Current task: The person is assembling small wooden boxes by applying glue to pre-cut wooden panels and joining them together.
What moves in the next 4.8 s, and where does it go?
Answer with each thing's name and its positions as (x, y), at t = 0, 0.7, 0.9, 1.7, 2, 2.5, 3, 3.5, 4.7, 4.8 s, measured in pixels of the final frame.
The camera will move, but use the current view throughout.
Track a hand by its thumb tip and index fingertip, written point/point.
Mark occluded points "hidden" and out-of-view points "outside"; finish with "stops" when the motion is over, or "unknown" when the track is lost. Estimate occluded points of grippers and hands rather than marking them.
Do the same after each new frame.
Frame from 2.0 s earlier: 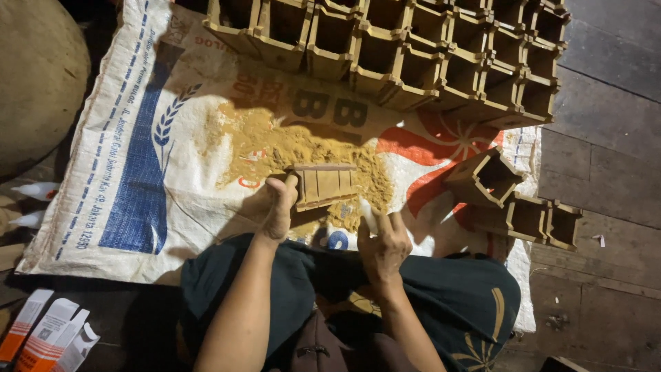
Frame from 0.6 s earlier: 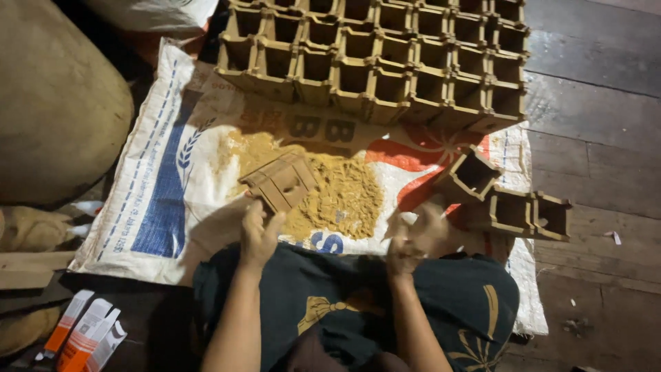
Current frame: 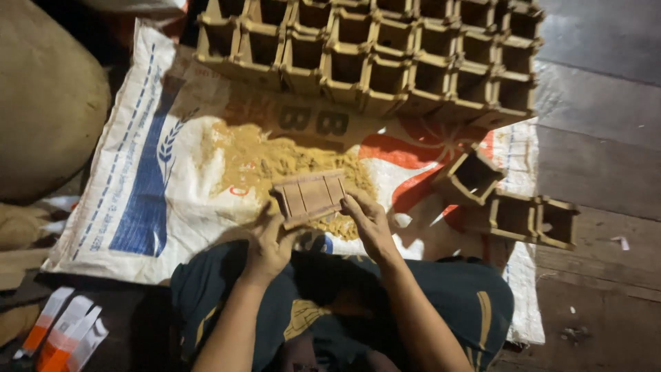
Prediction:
small wooden box: (311, 197) (286, 198) (281, 197) (292, 196) (303, 206) (309, 212) stops
left hand: (301, 225)/(286, 227) (293, 217)/(296, 206) (307, 226)/(269, 179) (299, 222)/(260, 163) (307, 229)/(285, 173) (310, 238)/(299, 185) (309, 235)/(300, 185) (307, 232)/(294, 183) (312, 225)/(308, 183) (310, 227)/(308, 184)
right hand: (345, 199)/(338, 191) (321, 225)/(319, 219) (327, 218)/(328, 213) (329, 199)/(330, 193) (337, 196)/(339, 189) (329, 202)/(335, 194) (334, 199)/(338, 185) (351, 212)/(344, 206) (320, 198)/(320, 196) (319, 198)/(321, 193)

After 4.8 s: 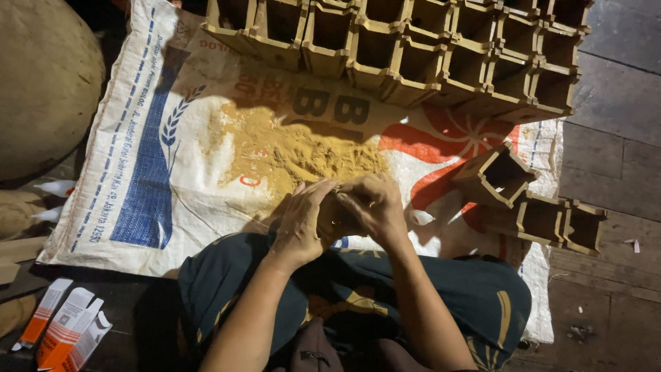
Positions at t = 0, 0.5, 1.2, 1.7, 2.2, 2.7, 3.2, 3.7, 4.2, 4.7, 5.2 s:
small wooden box: (333, 213) (340, 212) (310, 187) (322, 195) (324, 195) (325, 198) stops
left hand: (330, 227)/(333, 183) (325, 226)/(327, 181) (326, 213)/(282, 166) (335, 221)/(300, 168) (331, 222)/(300, 168) (332, 224)/(302, 170) (334, 225)/(309, 170) (332, 223)/(313, 170) (326, 222)/(320, 172) (318, 223)/(319, 178) (318, 218)/(312, 172)
right hand: (341, 197)/(344, 192) (341, 184)/(345, 176) (342, 220)/(348, 217) (349, 220)/(352, 212) (374, 198)/(374, 201) (382, 193)/(383, 194) (381, 190)/(383, 192) (369, 186)/(370, 189) (328, 185)/(331, 185) (319, 187)/(327, 175) (326, 170)/(332, 162)

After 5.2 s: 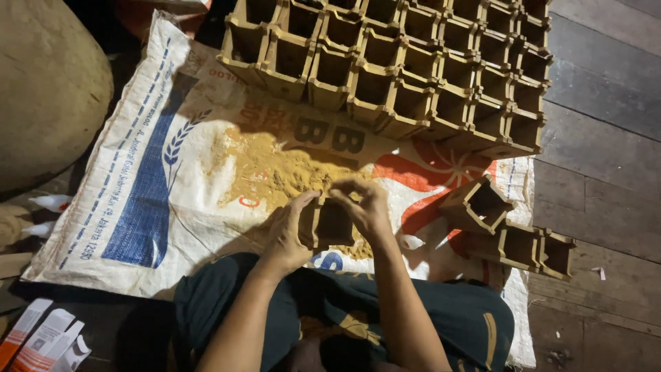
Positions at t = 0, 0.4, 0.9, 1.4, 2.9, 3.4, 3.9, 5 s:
small wooden box: (327, 222) (318, 213) (320, 211) (320, 212) (328, 216) (327, 216) (322, 212) (328, 214)
left hand: (317, 238)/(315, 193) (327, 241)/(304, 186) (328, 239)/(304, 183) (326, 240)/(305, 184) (329, 241)/(314, 188) (324, 237)/(313, 190) (327, 237)/(308, 184) (325, 234)/(314, 186)
right hand: (328, 192)/(334, 184) (367, 242)/(369, 236) (337, 250)/(344, 244) (344, 234)/(348, 227) (338, 237)/(340, 239) (336, 244)/(319, 238) (370, 253)/(371, 244) (326, 239)/(317, 236)

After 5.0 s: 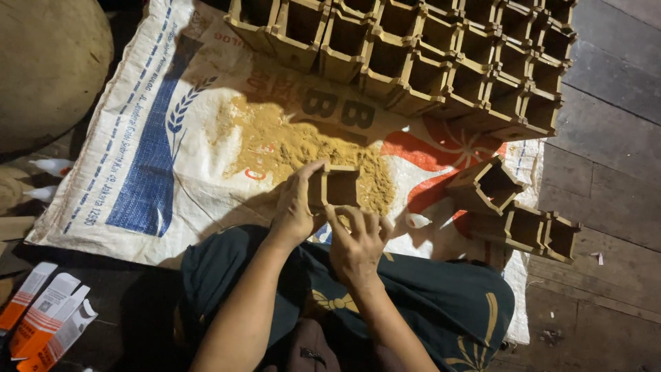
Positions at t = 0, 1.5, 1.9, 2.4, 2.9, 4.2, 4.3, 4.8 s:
small white glue bottle: (417, 220) (418, 222) (398, 226) (379, 229) stops
right hand: (334, 214)/(326, 211) (408, 216)/(416, 218) (384, 226)/(402, 212) (374, 229)/(382, 220) stops

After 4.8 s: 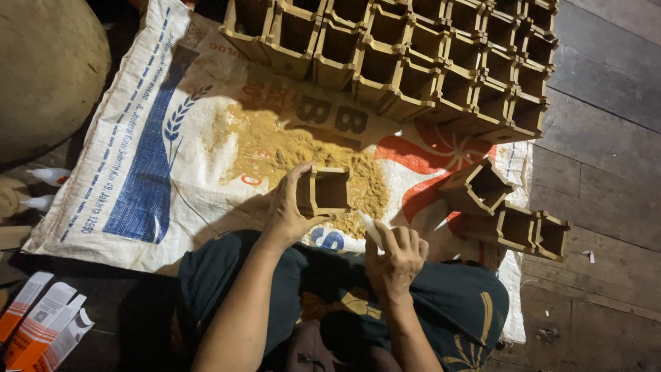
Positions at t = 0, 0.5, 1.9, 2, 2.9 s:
small white glue bottle: (372, 229) (379, 223) (373, 193) (377, 193) (342, 184)
right hand: (371, 230)/(373, 224) (378, 224)/(382, 217) (373, 198)/(376, 191) (378, 196)/(381, 189) (344, 190)/(348, 181)

